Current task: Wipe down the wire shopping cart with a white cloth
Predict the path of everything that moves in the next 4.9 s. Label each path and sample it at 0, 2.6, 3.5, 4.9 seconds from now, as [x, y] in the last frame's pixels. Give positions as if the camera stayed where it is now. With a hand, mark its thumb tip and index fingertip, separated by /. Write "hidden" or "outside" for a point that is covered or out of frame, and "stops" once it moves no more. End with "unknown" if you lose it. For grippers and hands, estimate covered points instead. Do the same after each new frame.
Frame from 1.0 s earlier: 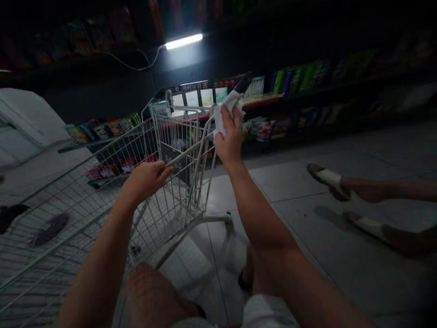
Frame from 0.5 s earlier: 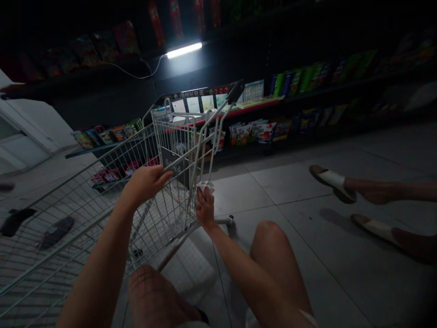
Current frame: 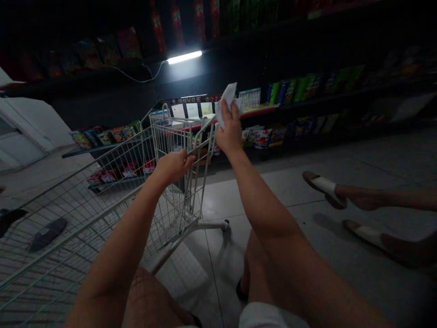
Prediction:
wire shopping cart: [137, 202] [122, 211] [127, 206] [130, 199]
white cloth: [227, 100] [198, 196] [205, 174] [209, 145]
left hand: [191, 157]/[183, 162] [186, 164]/[177, 167] [183, 168]/[173, 174] [166, 177]/[155, 187]
right hand: [222, 124]/[220, 96] [195, 201]/[199, 187] [201, 192]/[192, 174] [214, 167]/[197, 153]

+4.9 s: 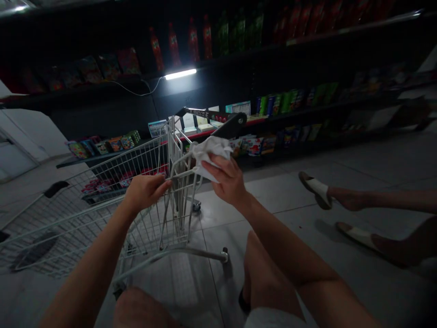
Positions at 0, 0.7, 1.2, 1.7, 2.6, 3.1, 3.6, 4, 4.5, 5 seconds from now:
wire shopping cart: [137, 205] [146, 186] [157, 181] [168, 176] [168, 178] [169, 179] [162, 180] [159, 180] [148, 181] [147, 185]
white cloth: [210, 153] [200, 166] [168, 193] [158, 190] [162, 200] [162, 178] [167, 165] [160, 188] [166, 174] [179, 152]
left hand: [171, 183]/[160, 193] [159, 158]/[159, 162] unknown
right hand: [215, 173]/[200, 160] [200, 173]/[189, 155] [169, 210]/[157, 200] [157, 211]/[147, 197] [162, 219]/[152, 208] [157, 200]/[150, 184] [162, 189]/[153, 171] [162, 203]/[152, 191] [166, 188]/[159, 175] [176, 168]/[172, 148]

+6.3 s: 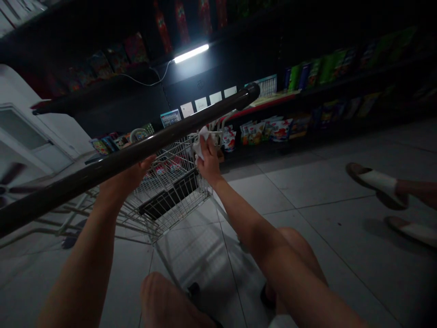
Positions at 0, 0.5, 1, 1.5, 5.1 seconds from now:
wire shopping cart: [157, 182] [153, 187] [152, 188] [151, 189] [166, 178]
white cloth: [203, 141] [213, 131] [166, 158] [203, 151] [208, 186]
left hand: [154, 154]/[144, 146] [148, 160]/[135, 156] unknown
right hand: [201, 158]/[200, 137] [206, 147]/[208, 118] [178, 164]/[161, 143] [203, 170]/[195, 154] [203, 192]/[211, 181]

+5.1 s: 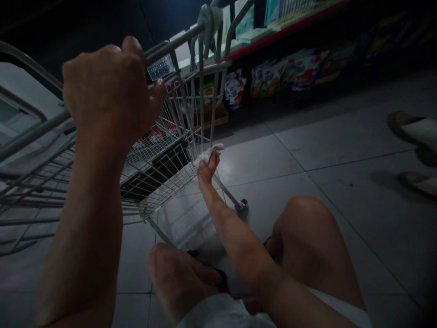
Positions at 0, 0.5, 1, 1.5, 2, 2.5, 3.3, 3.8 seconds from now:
wire shopping cart: [140, 155] [138, 156] [128, 157] [114, 163] [107, 177] [92, 188] [80, 202] [104, 175]
white cloth: [208, 156] [200, 167] [245, 63] [206, 122] [243, 28] [230, 44] [200, 80] [189, 75]
left hand: [164, 84]/[133, 64] [163, 83]/[133, 65] [158, 82]/[136, 69] [152, 90]/[140, 70] [148, 99]/[136, 72] [128, 109]/[116, 98] [105, 124]/[98, 120] [111, 105]/[109, 96]
right hand: [201, 163]/[212, 149] [195, 156]/[197, 157] [215, 97]/[219, 48] [205, 144]/[191, 125] [210, 67]/[187, 20] unknown

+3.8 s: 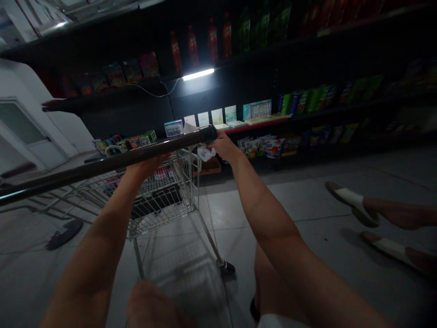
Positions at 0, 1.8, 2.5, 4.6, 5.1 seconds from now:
wire shopping cart: [150, 187] hidden [185, 177] [192, 173] [194, 174]
white cloth: [204, 150] [162, 157] [194, 192] [204, 203] [208, 200]
right hand: [204, 145]/[194, 135] [172, 183]/[149, 158] [189, 211]/[180, 194] [198, 213]/[203, 200] unknown

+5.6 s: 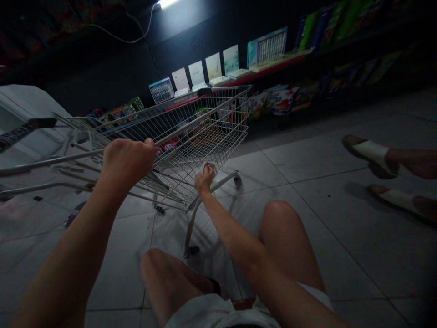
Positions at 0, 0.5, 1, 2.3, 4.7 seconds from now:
wire shopping cart: [176, 148] [172, 149] [166, 154] [163, 156] [161, 159]
white cloth: [208, 169] [184, 170] [173, 161] [199, 158] [195, 149]
left hand: [151, 147]/[144, 152] [144, 152]/[141, 155] [132, 160]/[129, 163] [159, 147]/[152, 156] [151, 152]/[142, 160]
right hand: [198, 172]/[200, 155] [179, 189]/[170, 173] [169, 182]/[158, 166] [193, 177]/[188, 159] [193, 154]/[195, 133]

